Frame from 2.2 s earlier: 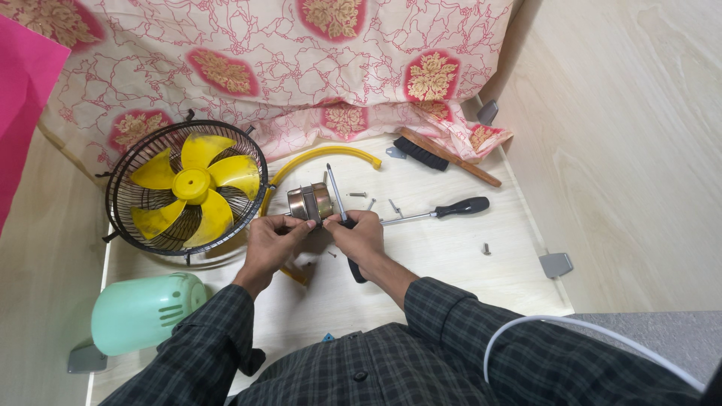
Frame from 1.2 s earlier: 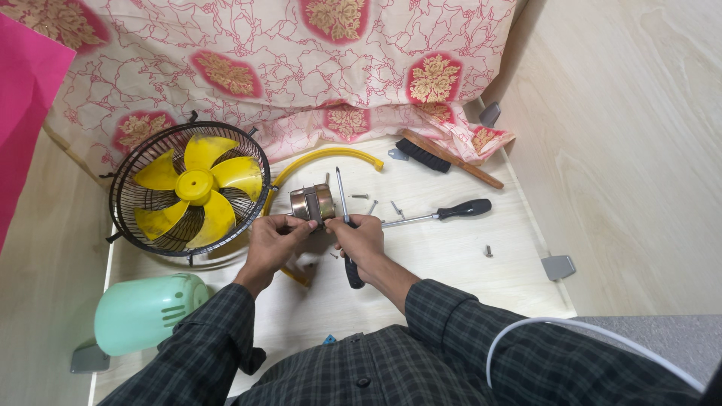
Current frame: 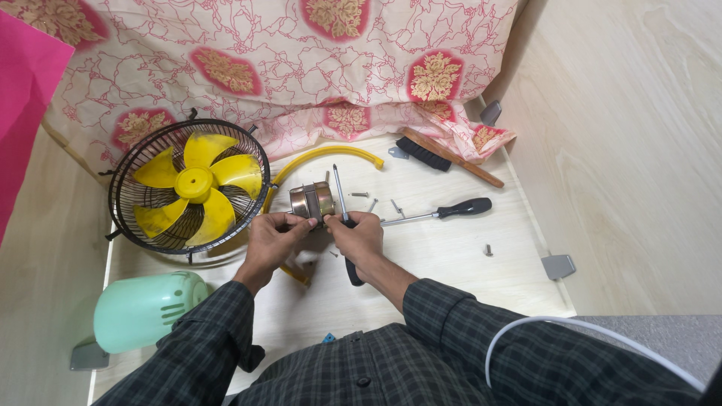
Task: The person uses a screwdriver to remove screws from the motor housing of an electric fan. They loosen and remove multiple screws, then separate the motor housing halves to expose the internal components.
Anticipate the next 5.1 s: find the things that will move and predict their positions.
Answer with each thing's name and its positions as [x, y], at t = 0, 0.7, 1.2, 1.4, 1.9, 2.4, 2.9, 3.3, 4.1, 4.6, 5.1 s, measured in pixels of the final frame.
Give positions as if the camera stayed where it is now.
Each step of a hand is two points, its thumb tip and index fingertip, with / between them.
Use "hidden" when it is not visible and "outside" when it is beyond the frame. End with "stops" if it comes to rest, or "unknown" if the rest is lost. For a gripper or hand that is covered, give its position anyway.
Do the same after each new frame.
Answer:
black-handled Phillips screwdriver: [346, 223] [344, 220] [340, 220] [339, 220] [340, 219] [346, 219] [346, 216] [347, 215] [346, 219] [344, 217] [333, 217]
left hand: [312, 223]/[309, 229] [311, 223]/[308, 229] [306, 224]/[302, 230] [306, 224]/[303, 229] [309, 223]/[306, 229] [312, 222]/[309, 227] [310, 220]/[307, 226] [309, 223]/[306, 227] [308, 222]/[305, 229] [300, 229]/[302, 228] [295, 224]/[291, 218]
right hand: [327, 218]/[329, 228] [327, 220]/[328, 224] [323, 219]/[325, 225] [322, 217]/[326, 228] [325, 218]/[325, 224] [327, 217]/[329, 224] [326, 213]/[333, 213] [324, 215]/[329, 220] [322, 217]/[325, 221] [330, 225]/[329, 219] [308, 221]/[320, 224]

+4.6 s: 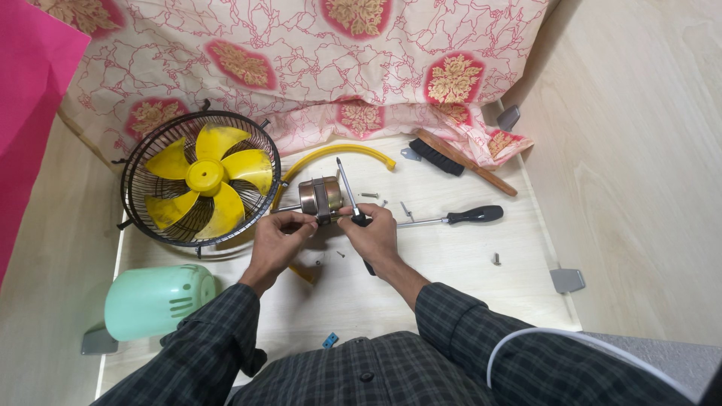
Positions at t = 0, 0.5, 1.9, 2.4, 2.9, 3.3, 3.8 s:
left hand: [313, 226]/[315, 224] [309, 220]/[305, 214] [312, 220]/[307, 218] [309, 215]/[309, 218] [309, 221]/[303, 215] [315, 217]/[306, 210] [311, 211]/[307, 202]
right hand: [343, 223]/[342, 217] [322, 218]/[333, 221] [334, 211]/[336, 215] [334, 208]/[339, 212] [332, 207]/[337, 213] [331, 203]/[340, 210] [329, 208]/[332, 204]

